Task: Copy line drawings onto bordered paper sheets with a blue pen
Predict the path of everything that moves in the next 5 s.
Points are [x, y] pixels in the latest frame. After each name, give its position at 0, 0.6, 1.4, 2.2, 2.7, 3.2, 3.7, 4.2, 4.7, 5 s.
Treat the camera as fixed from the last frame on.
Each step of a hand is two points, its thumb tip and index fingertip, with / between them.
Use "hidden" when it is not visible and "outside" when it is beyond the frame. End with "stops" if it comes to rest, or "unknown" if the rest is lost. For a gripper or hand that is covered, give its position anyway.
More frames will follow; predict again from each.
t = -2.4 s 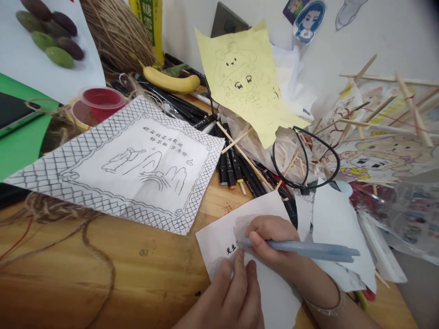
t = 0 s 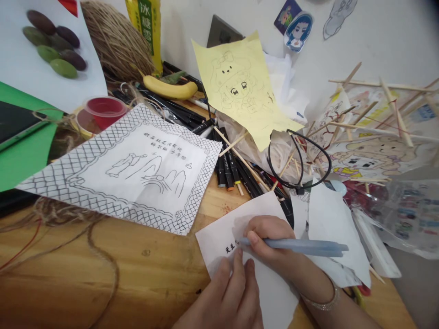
right hand: [248, 227]/[253, 252] [248, 228]/[255, 252] [248, 227]/[255, 251] [247, 229]/[253, 251] [249, 229]/[257, 253] [248, 229]/[257, 252] [249, 229]/[257, 252] [250, 229]/[260, 253] [249, 230]/[262, 253] [250, 228]/[258, 253]

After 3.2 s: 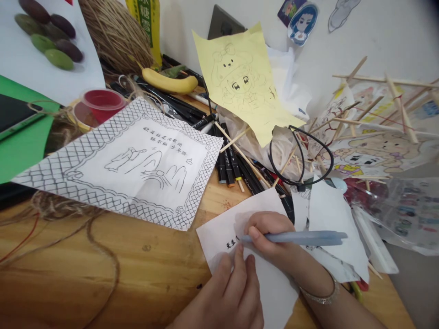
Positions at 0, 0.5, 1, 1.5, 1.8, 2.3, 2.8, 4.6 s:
blue pen: [294, 238] [294, 237] [294, 238] [294, 237] [296, 240] [296, 242] [295, 242] [297, 254]
right hand: [249, 225]/[258, 248] [249, 225]/[257, 247] [250, 225]/[261, 249] [250, 226]/[263, 249] [250, 224]/[258, 248] [249, 224]/[254, 247] [249, 223]/[254, 249] [243, 227]/[242, 250]

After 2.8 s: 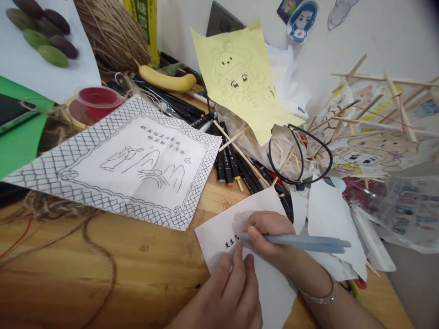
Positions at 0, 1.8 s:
blue pen: [294, 241] [296, 253]
right hand: [248, 223]/[254, 248] [242, 226]/[241, 249]

